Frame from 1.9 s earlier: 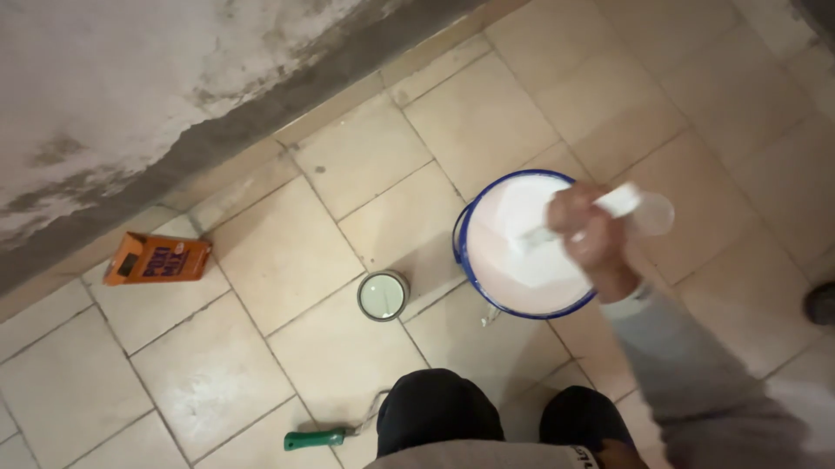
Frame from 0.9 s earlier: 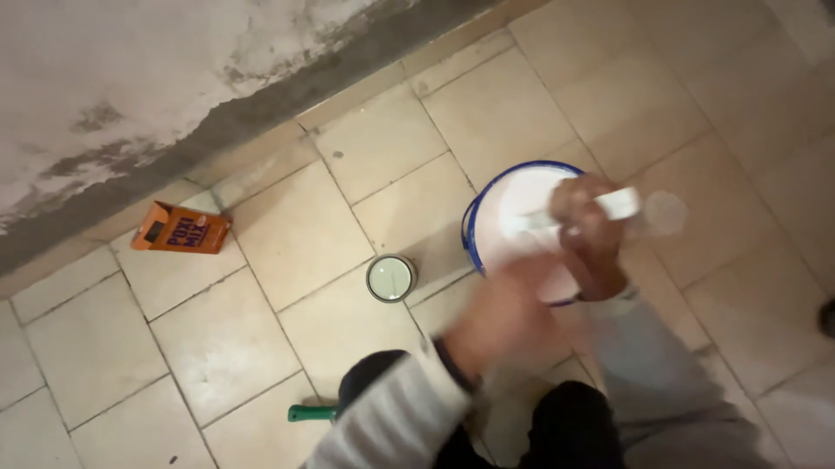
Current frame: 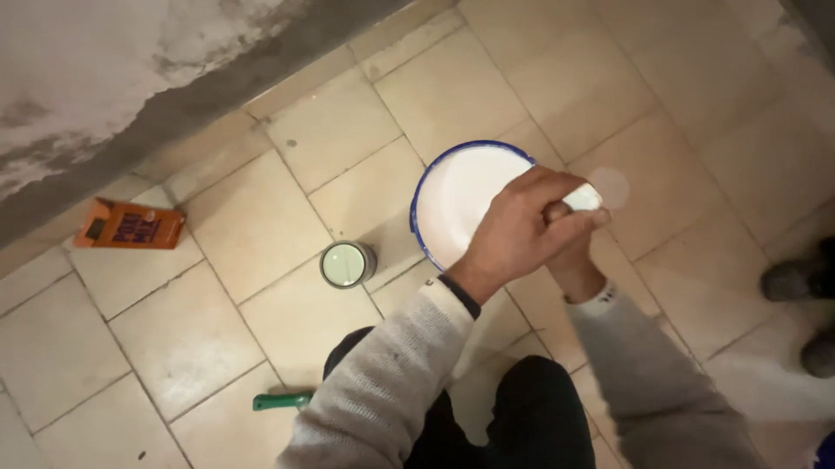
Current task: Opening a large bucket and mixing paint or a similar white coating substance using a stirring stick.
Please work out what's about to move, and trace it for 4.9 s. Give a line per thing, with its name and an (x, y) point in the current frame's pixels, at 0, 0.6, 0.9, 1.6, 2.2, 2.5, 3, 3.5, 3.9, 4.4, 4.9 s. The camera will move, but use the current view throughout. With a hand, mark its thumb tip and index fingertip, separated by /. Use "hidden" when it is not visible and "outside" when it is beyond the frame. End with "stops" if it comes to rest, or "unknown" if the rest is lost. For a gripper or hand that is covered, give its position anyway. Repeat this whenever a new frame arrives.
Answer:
paint-covered stirring stick: (551, 214) (550, 191) (538, 191) (532, 191) (531, 195) (513, 202) (525, 184) (564, 206) (566, 213) (518, 195) (506, 182)
left hand: (598, 231)/(588, 196) (583, 196)/(579, 172) (566, 193)/(554, 172) (561, 195)/(558, 175) (558, 200)/(552, 176) (540, 212)/(532, 188) (552, 189)/(545, 170) (591, 212)/(583, 184) (591, 217)/(584, 191) (534, 200)/(523, 170) (528, 188)/(516, 154)
right hand: (550, 204)/(531, 205) (538, 194)/(525, 188) (508, 190)/(506, 177) (503, 184)/(505, 169) (510, 197)/(514, 178) (490, 199)/(494, 183) (516, 182)/(505, 161) (576, 190)/(548, 179) (543, 181)/(524, 170) (489, 182)/(485, 170) (511, 170)/(499, 157)

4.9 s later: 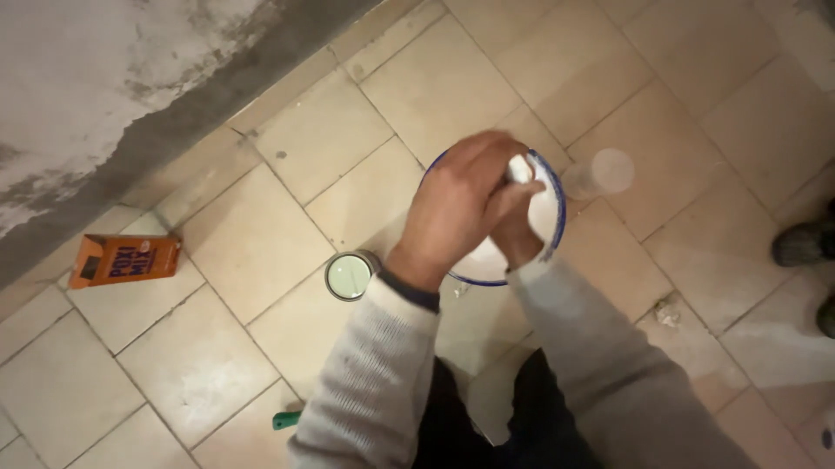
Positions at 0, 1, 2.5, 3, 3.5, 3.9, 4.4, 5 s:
paint-covered stirring stick: (513, 177) (524, 168) (523, 186) (535, 191) (566, 192) (518, 231) (451, 180) (467, 199)
left hand: (542, 184)/(524, 149) (556, 176)/(546, 146) (556, 191)/(542, 159) (563, 202)/(545, 174) (593, 212)/(582, 185) (541, 237)/(520, 216) (465, 174)/(462, 154) (454, 137)/(466, 175)
right hand: (515, 161)/(501, 148) (544, 172)/(530, 155) (493, 186)/(495, 174) (481, 196)/(473, 181) (554, 193)/(528, 182) (473, 234)/(473, 210) (452, 238)/(466, 189) (535, 349)/(531, 345)

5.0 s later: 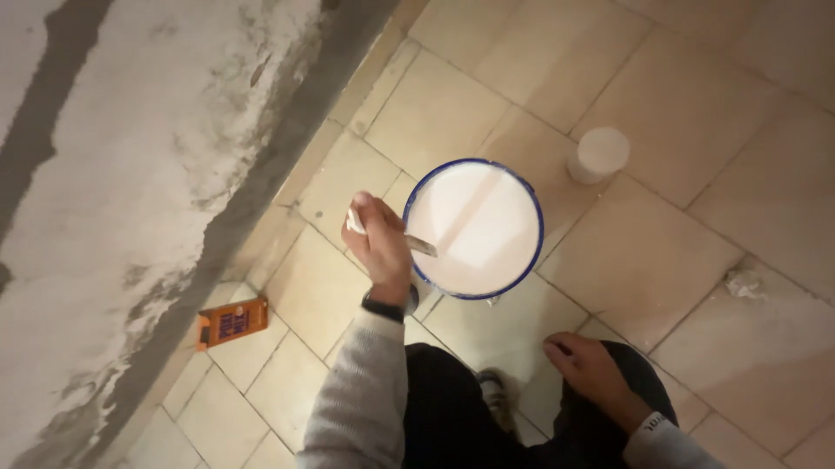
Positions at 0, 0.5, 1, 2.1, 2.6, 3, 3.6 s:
paint-covered stirring stick: (393, 236) (447, 241) (480, 187) (463, 161) (423, 157) (407, 243) (454, 250)
left hand: (362, 191)/(389, 216) (429, 201)/(439, 231) (459, 155)/(472, 183) (438, 133)/(453, 153) (399, 126)/(408, 144) (379, 216)/(391, 239) (443, 229)/(447, 246)
right hand: (548, 348)/(548, 344) (546, 358)/(548, 355) (546, 359)/(550, 358) (540, 364)/(546, 363) stops

